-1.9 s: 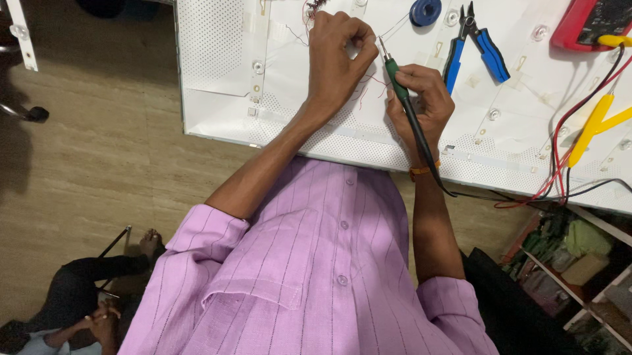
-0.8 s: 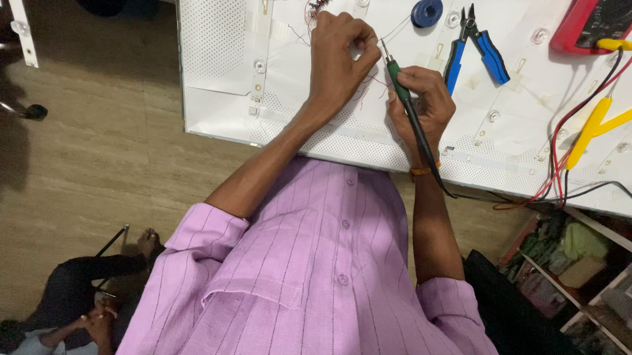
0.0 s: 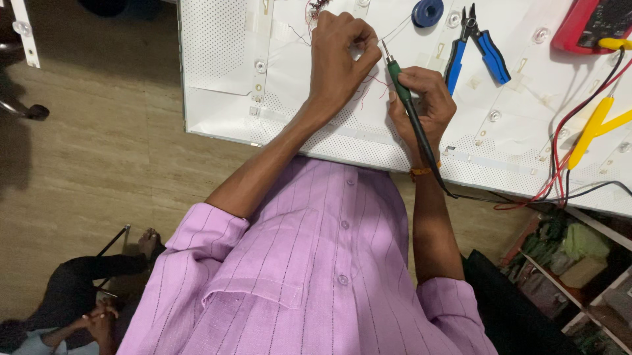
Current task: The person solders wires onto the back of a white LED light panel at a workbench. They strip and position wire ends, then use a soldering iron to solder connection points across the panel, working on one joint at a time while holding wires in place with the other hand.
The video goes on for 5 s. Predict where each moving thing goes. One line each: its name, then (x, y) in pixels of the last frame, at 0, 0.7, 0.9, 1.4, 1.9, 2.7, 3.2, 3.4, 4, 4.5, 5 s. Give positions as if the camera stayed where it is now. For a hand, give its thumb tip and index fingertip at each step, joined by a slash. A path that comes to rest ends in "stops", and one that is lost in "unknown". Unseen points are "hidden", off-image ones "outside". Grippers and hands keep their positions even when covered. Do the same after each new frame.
green and black soldering iron: (408, 105) (426, 128) (483, 203) (485, 278) (330, 178) (340, 110) (334, 94) (332, 94) (327, 94) stops
short thin wire piece: (380, 41) (369, 50) (301, 67) (293, 96) (244, 94) (255, 93) stops
left hand: (376, 44)/(370, 43) (359, 54)/(354, 54) (297, 73)/(295, 71) (282, 96)/(280, 91) (239, 104)/(236, 97) (255, 102)/(250, 92) (257, 100)/(253, 94) (257, 97)/(253, 93) stops
right hand: (394, 91)/(403, 78) (413, 117)/(427, 103) (480, 195)/(498, 181) (506, 265)/(516, 255) (320, 167)/(328, 149) (310, 106)/(304, 91) (302, 102)/(300, 88) (300, 105)/(298, 89) (300, 104)/(294, 93) (300, 104)/(295, 94) (298, 104)/(289, 93)

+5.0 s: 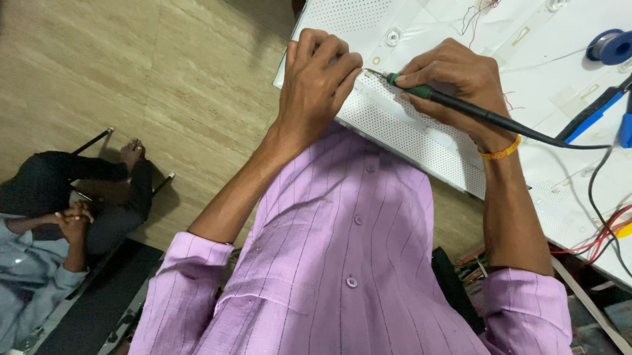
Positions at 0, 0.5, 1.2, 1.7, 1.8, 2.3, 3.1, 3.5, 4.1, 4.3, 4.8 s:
green and black soldering iron: (443, 99) (442, 99) (447, 99) (444, 99) (444, 99) (453, 96) (456, 94) (484, 117) (517, 197) (496, 198) (438, 217)
short thin wire piece: (364, 68) (364, 69) (366, 66) (365, 68) (365, 68) (364, 70) (366, 69) (361, 71) (361, 71) (356, 81) (361, 80)
left hand: (361, 72)/(357, 65) (361, 72)/(357, 65) (362, 72)/(359, 64) (361, 71)/(357, 64) (361, 71)/(357, 64) (361, 72)/(357, 65) (360, 73)/(357, 66) (345, 81)/(352, 55) (338, 90)/(343, 79) (329, 96)/(343, 81) (341, 72)/(360, 68)
right hand: (403, 97)/(402, 83) (402, 97)/(402, 85) (403, 95)/(407, 81) (400, 97)/(403, 84) (400, 96)/(403, 84) (409, 93)/(411, 83) (411, 86)/(418, 71) (447, 99)/(464, 87) (505, 167)/(523, 168) (485, 169)/(502, 169) (425, 185)/(446, 184)

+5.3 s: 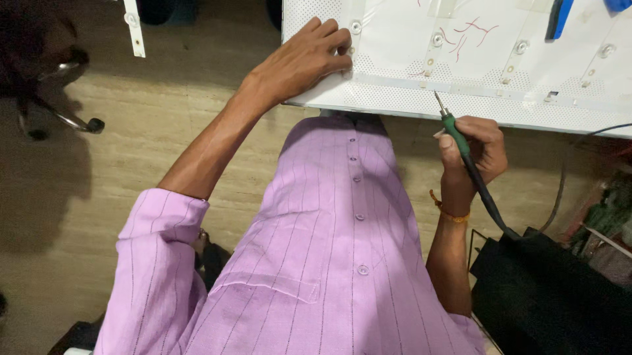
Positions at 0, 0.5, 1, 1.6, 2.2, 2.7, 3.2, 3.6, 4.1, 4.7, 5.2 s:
green and black soldering iron: (466, 158) (458, 158) (449, 142) (418, 78) (419, 74) (449, 79) (487, 126) (580, 149) (572, 131) (577, 122) (587, 116)
short thin wire piece: hidden hidden hidden (349, 61) (349, 62) (242, 57) hidden hidden hidden hidden hidden
short red wire piece: hidden hidden hidden hidden hidden hidden hidden (487, 31) (487, 31) (483, 28) (504, 59)
left hand: (338, 71)/(343, 68) (338, 72)/(340, 69) (349, 82)/(335, 60) (347, 68)/(342, 61) (346, 70)/(344, 64) (252, 76)/(250, 74) (248, 78)/(246, 82) (339, 147)/(330, 143) (465, 25)/(468, 13) (472, 42)/(469, 30) (491, 74)/(496, 63)
right hand: (446, 134)/(462, 126) (436, 133)/(453, 125) (424, 120)/(438, 109) (384, 76)/(385, 61) (388, 81)/(384, 62) (415, 79)/(425, 62) (463, 113)/(479, 101) (582, 111)/(584, 94) (557, 100)/(558, 85) (570, 90)/(568, 76) (553, 89)/(572, 72)

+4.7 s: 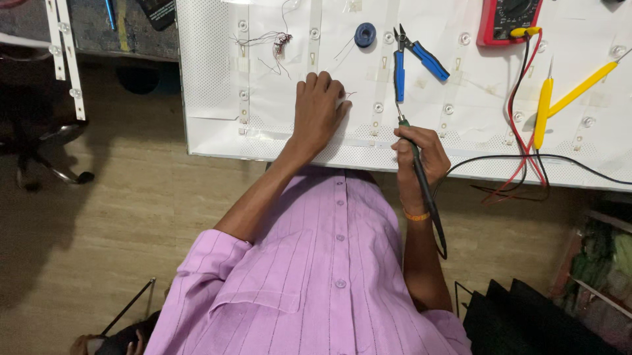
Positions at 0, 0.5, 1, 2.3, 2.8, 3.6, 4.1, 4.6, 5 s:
green and black soldering iron: (418, 165) (419, 159) (403, 160) (416, 190) (420, 190) (423, 188) (420, 188) (423, 186) (419, 176)
short red wire piece: (349, 95) (357, 117) (366, 143) (399, 129) (406, 129) (406, 132) (402, 132) (403, 134) (393, 143)
left hand: (347, 105)/(340, 97) (354, 128)/(351, 120) (363, 157)/(359, 152) (387, 130)/(388, 128) (395, 131)/(396, 127) (395, 133)/(399, 127) (393, 133)/(395, 129) (392, 135)/(393, 131) (387, 144)/(382, 142)
right hand: (403, 139)/(404, 129) (389, 138)/(398, 125) (368, 150)/(383, 139) (400, 163)/(417, 155) (403, 161)/(421, 153) (406, 162)/(424, 152) (403, 161)/(419, 152) (409, 159)/(422, 150) (399, 142)/(410, 138)

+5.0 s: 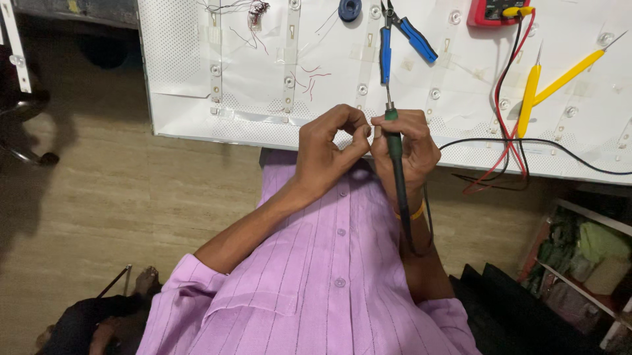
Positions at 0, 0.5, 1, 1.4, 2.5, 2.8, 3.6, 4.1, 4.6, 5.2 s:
green and black soldering iron: (397, 163) (384, 169) (443, 189) (392, 196) (386, 197) (387, 196) (381, 185) (400, 175) (382, 171) (399, 181)
short red wire piece: (371, 126) (363, 141) (355, 132) (375, 140) (370, 138) (372, 137) (365, 157) (377, 140) (361, 153) (376, 115)
left hand: (365, 128)/(359, 126) (360, 145)/(353, 138) (349, 132)/(347, 135) (361, 135)/(366, 135) (359, 137)/(364, 135) (359, 136)/(363, 134) (364, 162)/(350, 160) (363, 146)/(366, 133) (359, 142)/(348, 143) (365, 112)/(366, 109)
right hand: (377, 126)/(388, 121) (365, 140)/(375, 135) (428, 152)/(444, 151) (379, 169)/(402, 160) (370, 169)/(389, 164) (375, 167)/(393, 160) (365, 154)/(378, 152) (389, 143)/(403, 140) (376, 139)/(384, 135) (386, 148)/(417, 137)

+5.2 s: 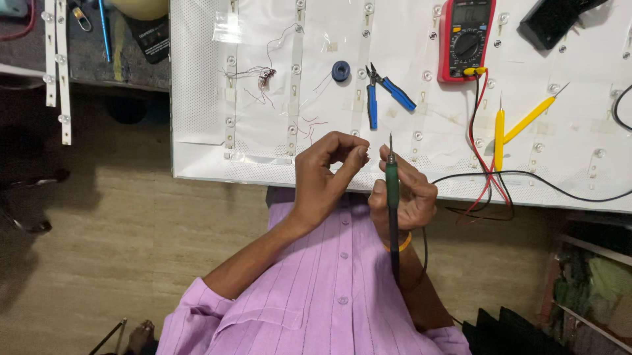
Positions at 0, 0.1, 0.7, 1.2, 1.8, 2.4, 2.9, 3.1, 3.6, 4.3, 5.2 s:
green and black soldering iron: (393, 209) (398, 209) (386, 210) (384, 209) (383, 208) (382, 208) (388, 191) (382, 194) (416, 217) (396, 215) (370, 210)
short red wire piece: (368, 153) (363, 157) (364, 158) (362, 155) (361, 155) (360, 156) (359, 166) (357, 169) (352, 159) (332, 161) (344, 186)
left hand: (359, 151)/(360, 148) (358, 155)/(356, 154) (355, 151)/(355, 153) (357, 151)/(356, 154) (356, 150)/(355, 153) (355, 152)/(353, 155) (359, 168)/(347, 169) (357, 173)/(344, 174) (348, 162)/(343, 168) (327, 164)/(326, 161) (341, 191)/(333, 191)
right hand: (379, 181)/(405, 170) (384, 181)/(408, 171) (369, 183)/(388, 177) (366, 183)/(383, 176) (366, 185)/(382, 177) (367, 184)/(383, 176) (360, 165)/(372, 157) (357, 168)/(370, 163) (398, 194)/(406, 189) (379, 188)/(382, 182) (346, 187)/(352, 177)

